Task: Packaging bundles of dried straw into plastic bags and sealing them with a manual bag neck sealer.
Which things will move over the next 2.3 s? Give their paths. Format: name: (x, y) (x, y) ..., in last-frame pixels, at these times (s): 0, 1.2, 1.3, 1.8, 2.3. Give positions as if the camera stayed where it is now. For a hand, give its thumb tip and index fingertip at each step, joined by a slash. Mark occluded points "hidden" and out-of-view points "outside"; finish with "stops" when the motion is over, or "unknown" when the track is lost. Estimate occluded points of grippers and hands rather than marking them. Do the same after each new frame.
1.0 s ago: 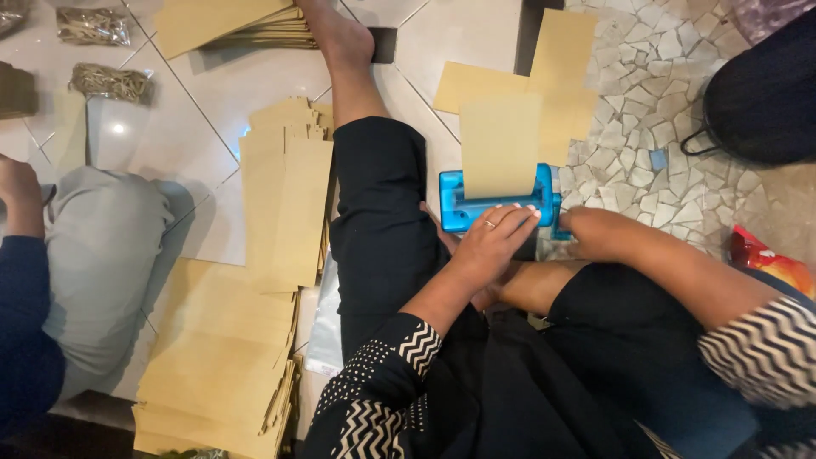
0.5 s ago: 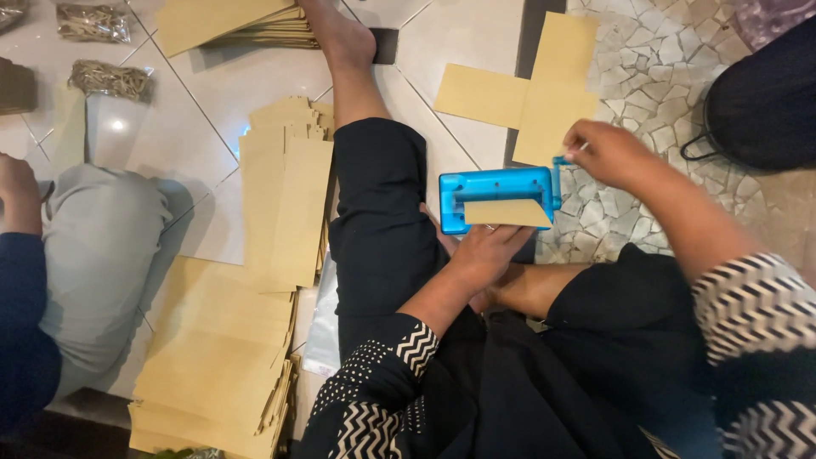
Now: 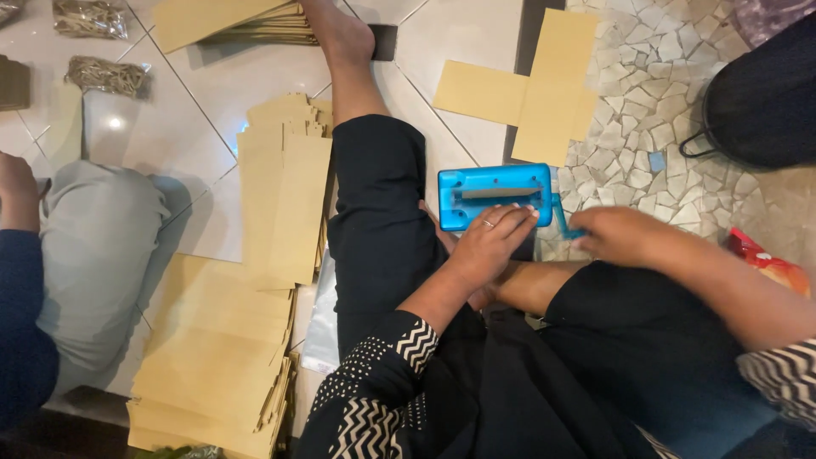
right hand: (574, 243)/(570, 226) (570, 163)/(570, 146) (557, 167)/(558, 162) (574, 242)/(569, 223) (565, 159)/(562, 155)

